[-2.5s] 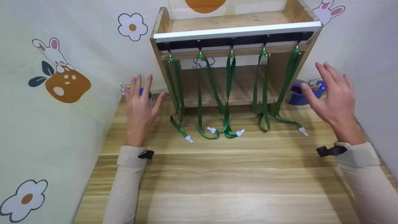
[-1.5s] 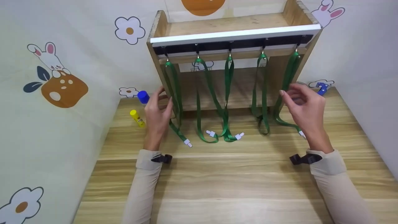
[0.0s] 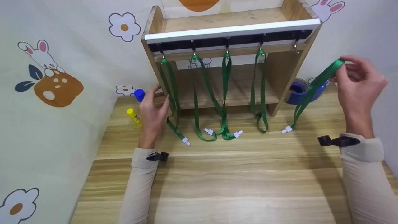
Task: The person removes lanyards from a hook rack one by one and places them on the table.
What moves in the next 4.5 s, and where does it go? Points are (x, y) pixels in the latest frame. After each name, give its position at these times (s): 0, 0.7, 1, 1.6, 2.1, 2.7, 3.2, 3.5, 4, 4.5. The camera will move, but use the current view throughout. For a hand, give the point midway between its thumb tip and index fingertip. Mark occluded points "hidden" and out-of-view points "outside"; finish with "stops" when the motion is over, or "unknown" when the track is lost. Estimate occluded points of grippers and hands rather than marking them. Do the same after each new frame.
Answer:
green lanyard with white clip: (313, 90) (316, 102) (308, 106) (304, 116) (305, 120) (306, 122) (308, 125) stops
right hand: (337, 61) (332, 82) (319, 88) (310, 99) (313, 105) (316, 113) (319, 104) (303, 96) (263, 100) (247, 97)

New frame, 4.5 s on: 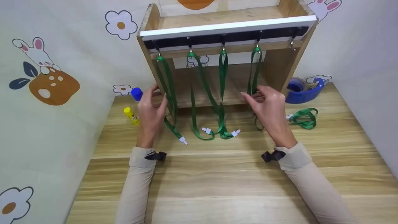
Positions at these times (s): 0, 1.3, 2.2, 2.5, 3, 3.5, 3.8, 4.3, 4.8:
green lanyard with white clip: (254, 86) (264, 102) (275, 108) (271, 117) (269, 123) (270, 123) (269, 123) stops
right hand: (245, 95) (269, 79) (281, 93) (275, 105) (277, 113) (279, 117) (280, 116) (276, 119) (274, 118)

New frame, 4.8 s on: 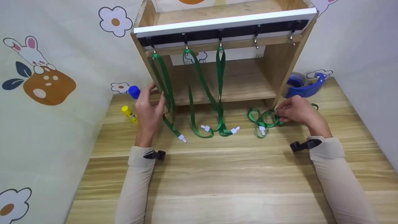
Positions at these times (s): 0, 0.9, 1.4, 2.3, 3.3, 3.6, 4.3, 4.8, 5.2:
green lanyard with white clip: (220, 92) (220, 92) (220, 92) (221, 92) (237, 97) (238, 95) (236, 110) (239, 114) (232, 116)
right hand: (274, 114) (275, 106) (251, 106) (218, 90) (239, 72) (242, 71) (246, 89) (247, 95) (238, 106)

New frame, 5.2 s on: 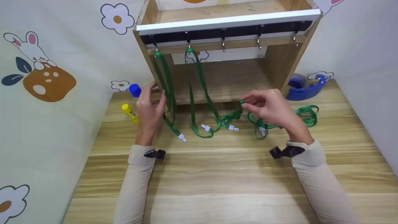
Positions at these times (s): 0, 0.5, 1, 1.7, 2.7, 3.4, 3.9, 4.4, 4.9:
green lanyard with white clip: (233, 116) (229, 124) (229, 125) (223, 121) (229, 118) (229, 127) (233, 124) stops
right hand: (239, 106) (229, 116) (233, 116) (226, 115) (233, 110) (229, 123) (251, 96) (292, 76) (283, 78)

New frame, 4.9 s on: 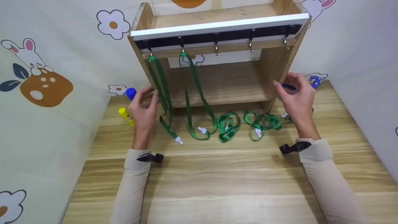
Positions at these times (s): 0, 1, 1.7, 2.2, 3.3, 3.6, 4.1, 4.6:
green lanyard with white clip: (197, 99) (201, 97) (202, 96) (202, 95) (194, 119) (189, 124) (198, 117) (200, 125)
left hand: (151, 91) (195, 87) (201, 97) (204, 93) (188, 98) (186, 105) (194, 96) (201, 108)

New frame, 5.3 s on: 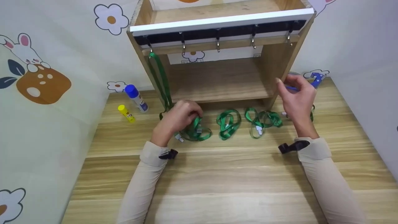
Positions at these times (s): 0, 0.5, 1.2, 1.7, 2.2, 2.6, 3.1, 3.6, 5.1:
green lanyard with white clip: (166, 96) (166, 96) (166, 96) (166, 96) (166, 96) (166, 96) (165, 94) (166, 95) (158, 101)
left hand: (198, 117) (203, 122) (202, 118) (206, 115) (198, 99) (158, 84) (161, 90) (158, 89) (141, 89)

